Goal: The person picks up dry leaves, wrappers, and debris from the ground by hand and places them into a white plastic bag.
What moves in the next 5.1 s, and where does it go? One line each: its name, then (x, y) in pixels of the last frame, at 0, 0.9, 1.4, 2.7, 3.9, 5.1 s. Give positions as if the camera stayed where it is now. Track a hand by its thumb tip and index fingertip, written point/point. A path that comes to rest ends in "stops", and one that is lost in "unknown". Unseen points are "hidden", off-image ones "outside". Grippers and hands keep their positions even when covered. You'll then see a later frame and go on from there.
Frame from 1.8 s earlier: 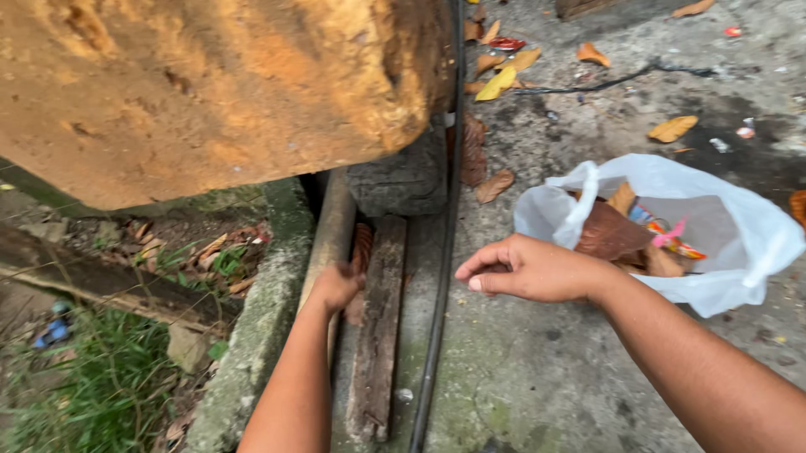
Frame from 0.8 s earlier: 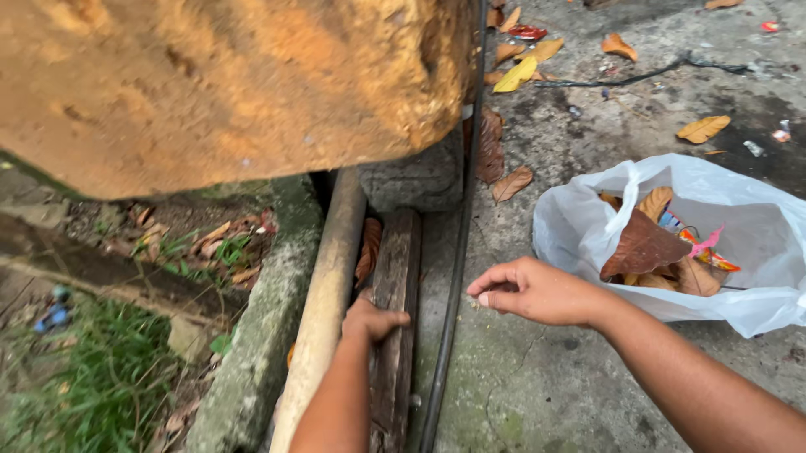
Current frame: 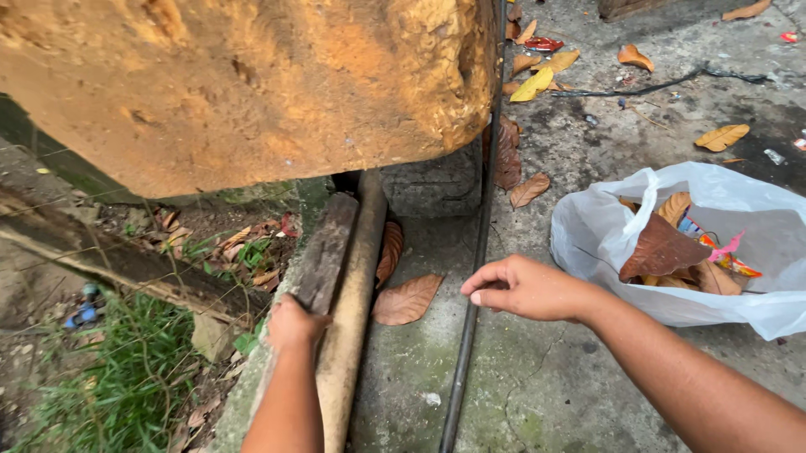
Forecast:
curled ribbed brown leaf: (389, 252) (389, 252) (389, 247) (556, 189) (692, 259) (692, 259)
left hand: (333, 319)/(294, 304) (402, 294)/(376, 282) (407, 280)/(382, 265) (496, 203)/(491, 189) (395, 293)/(384, 292) (414, 333)/(395, 301)
right hand: (475, 302)/(464, 297) (507, 307)/(495, 304) (515, 310)/(502, 304) (646, 183)/(623, 188) (701, 170)/(668, 171) (647, 188)/(621, 193)

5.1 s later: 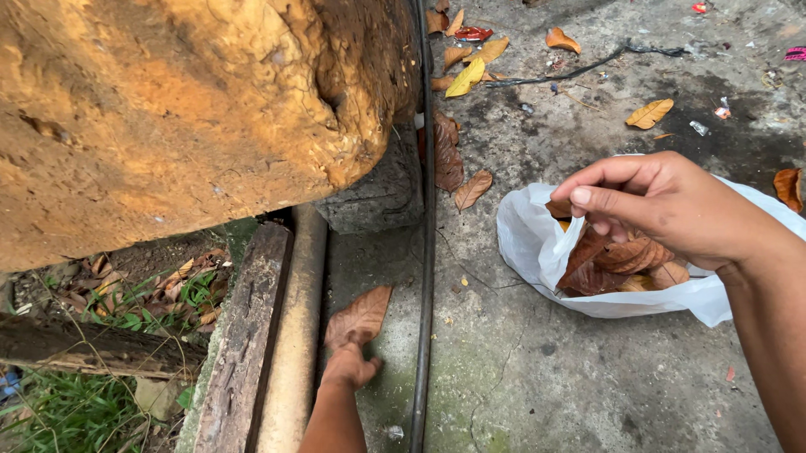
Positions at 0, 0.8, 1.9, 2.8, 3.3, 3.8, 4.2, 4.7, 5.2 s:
white plastic bag: (630, 258) (630, 258) (630, 258) (685, 258) (646, 261) (562, 199) (542, 187) (556, 207) (583, 232)
curled ribbed brown leaf: (630, 255) (630, 255) (630, 255) (604, 241) hidden hidden hidden hidden hidden
broad flat brown leaf: (359, 317) (388, 338) (724, 158) (635, 227) (635, 242) (554, 176) (533, 172) (551, 196) (591, 226)
left hand: (379, 361)/(355, 328) (375, 352)/(361, 349) (612, 239)/(571, 176) (560, 205)/(548, 200) (505, 177)/(510, 170) (427, 160)/(431, 148) (443, 174)/(447, 168) (477, 171)/(463, 170) (485, 157)/(478, 126)
right hand: (579, 196)/(555, 202) (579, 198)/(557, 198) outside (705, 211)/(696, 203) (626, 309)/(596, 303) (495, 316)/(490, 286) (493, 327)/(477, 300) (620, 244)/(615, 231) (746, 164)/(716, 134)

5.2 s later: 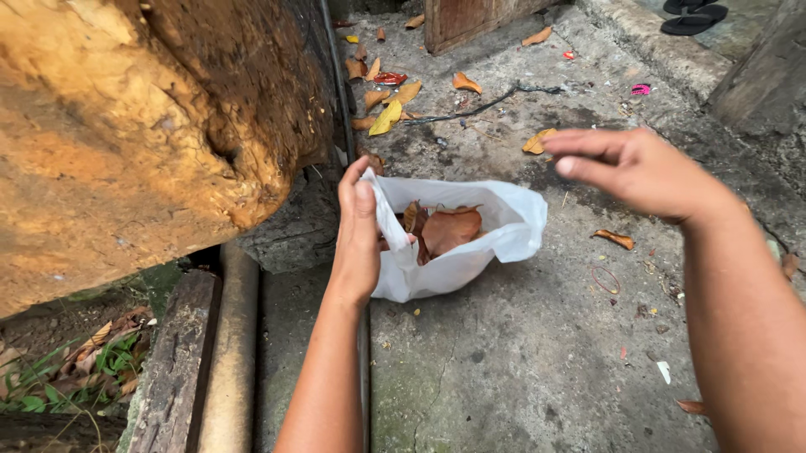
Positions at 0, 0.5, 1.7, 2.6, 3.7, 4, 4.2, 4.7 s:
white plastic bag: (451, 237) (447, 252) (454, 273) (591, 105) (506, 106) (513, 107) (519, 113) (513, 121)
broad flat brown leaf: (451, 230) (453, 243) (467, 262) (604, 105) (511, 101) (514, 101) (522, 106) (521, 118)
small rolled orange leaf: (615, 239) (615, 239) (615, 239) (615, 239) (615, 239) (615, 239) (586, 238) hidden
left hand: (363, 185)/(367, 160) (367, 206)/(381, 178) (349, 217)/(361, 223) (511, 76)/(504, 32) (479, 87)/(462, 68) (479, 106)/(466, 77) (479, 113)/(479, 92) (477, 117)/(467, 78)
right hand: (563, 172)/(546, 152) (518, 228)/(508, 224) (582, 171)/(570, 167) (722, 64)/(722, 36) (624, 108)/(627, 108) (607, 193)/(604, 200) (600, 260)/(590, 255) (621, 200)/(627, 178)

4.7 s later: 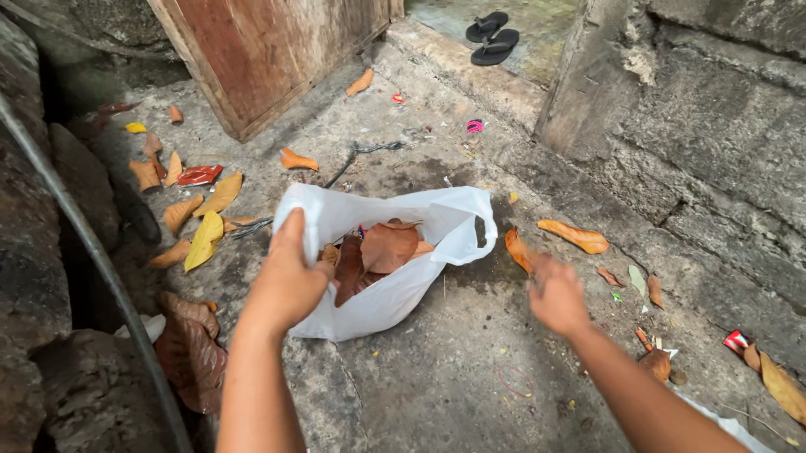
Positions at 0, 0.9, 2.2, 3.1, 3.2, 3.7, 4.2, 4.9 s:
white plastic bag: (378, 260) (373, 273) (375, 270) (488, 274) (485, 276) (495, 282) (478, 297) (480, 284)
torn white paper scrap: (730, 428) (730, 428) (730, 428) (685, 432) (680, 430) (636, 300) (485, 245) (466, 284)
left hand: (327, 263)/(298, 208) (328, 276)/(299, 276) (318, 279)/(306, 246) (445, 228)/(437, 176) (437, 246)/(432, 199) (436, 261)/(425, 205) (430, 276)/(424, 222) (420, 268)/(405, 214)
right hand: (531, 290)/(528, 260) (537, 343)/(536, 347) (430, 258)/(429, 252) (676, 416)/(657, 403) (663, 421)/(643, 404) (656, 267)/(636, 259) (533, 213)/(508, 180) (654, 279)/(637, 281)

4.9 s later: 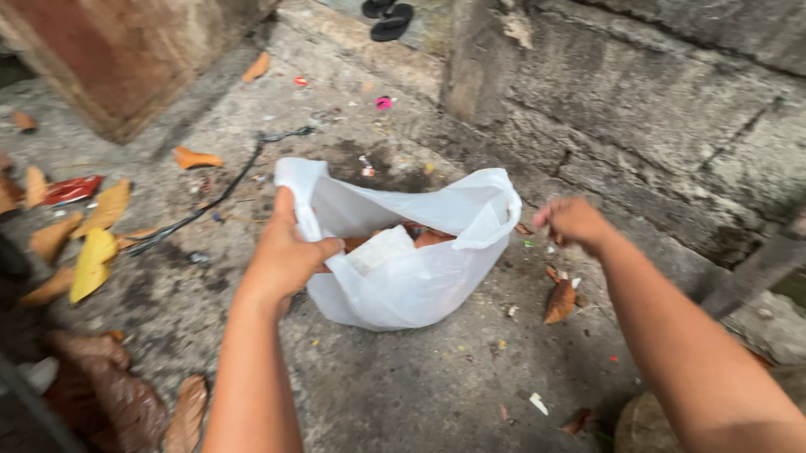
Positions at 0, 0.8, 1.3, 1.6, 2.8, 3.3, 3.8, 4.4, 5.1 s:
white plastic bag: (401, 252) (395, 248) (392, 254) (379, 257) (416, 265) (419, 251) (415, 239) (446, 237) (449, 238)
torn white paper scrap: (382, 249) (381, 242) (358, 257) (345, 238) hidden hidden hidden hidden hidden
pointed orange-brown leaf: (559, 301) (542, 218) (360, 225) (362, 247) (464, 230) (467, 218) (457, 211) (513, 210) (529, 203)
small dark brown leaf: (578, 420) (578, 420) (578, 420) (578, 420) (578, 420) (565, 344) (548, 247) hidden hidden
left hand: (339, 246)/(314, 194) (337, 234)/(323, 179) (327, 234)/(293, 176) (323, 233)/(308, 177) (393, 182)/(364, 167) (399, 187)/(393, 182) (386, 194)/(372, 148) (445, 191)/(444, 140) (450, 185)/(449, 132)
right hand: (549, 224)/(536, 228) (540, 222)/(545, 238) (426, 223)/(411, 216) (494, 262)/(488, 262) (574, 351)/(574, 346) (567, 408)/(568, 396) (532, 263)/(543, 264) (541, 336)/(545, 335) (572, 428)/(565, 401)

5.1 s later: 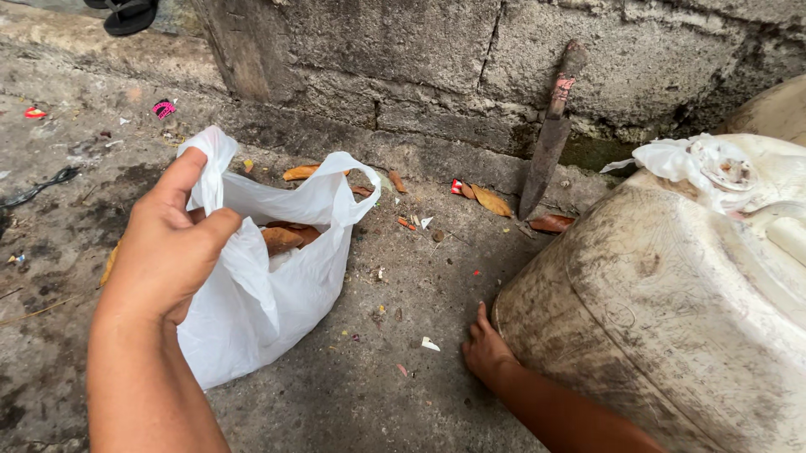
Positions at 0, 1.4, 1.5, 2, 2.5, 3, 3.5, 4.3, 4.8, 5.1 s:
pointed orange-brown leaf: (280, 239) (278, 249) (278, 252) (271, 254) (276, 257) (273, 256) (275, 252) (279, 246) (279, 244) (282, 238)
green wrapper strip: hidden hidden hidden hidden (466, 338) (406, 161) (273, 251) (275, 264) (276, 273) (279, 269)
left hand: (239, 214)/(216, 148) (232, 232)/(208, 169) (234, 231)/(206, 166) (215, 234)/(183, 171) (222, 231)/(190, 170) (218, 233)/(189, 172) (232, 230)/(204, 165) (231, 220)/(210, 158) (237, 220)/(219, 159) (242, 215)/(225, 153)
right hand: (487, 366)/(475, 345) (480, 340)/(483, 336) (479, 342)/(482, 338) (478, 338)/(476, 336) (448, 293)/(452, 294) (412, 146)/(413, 149) (310, 247)/(314, 230) (501, 378)/(497, 364) (495, 385)/(486, 364) (494, 381)/(481, 362)

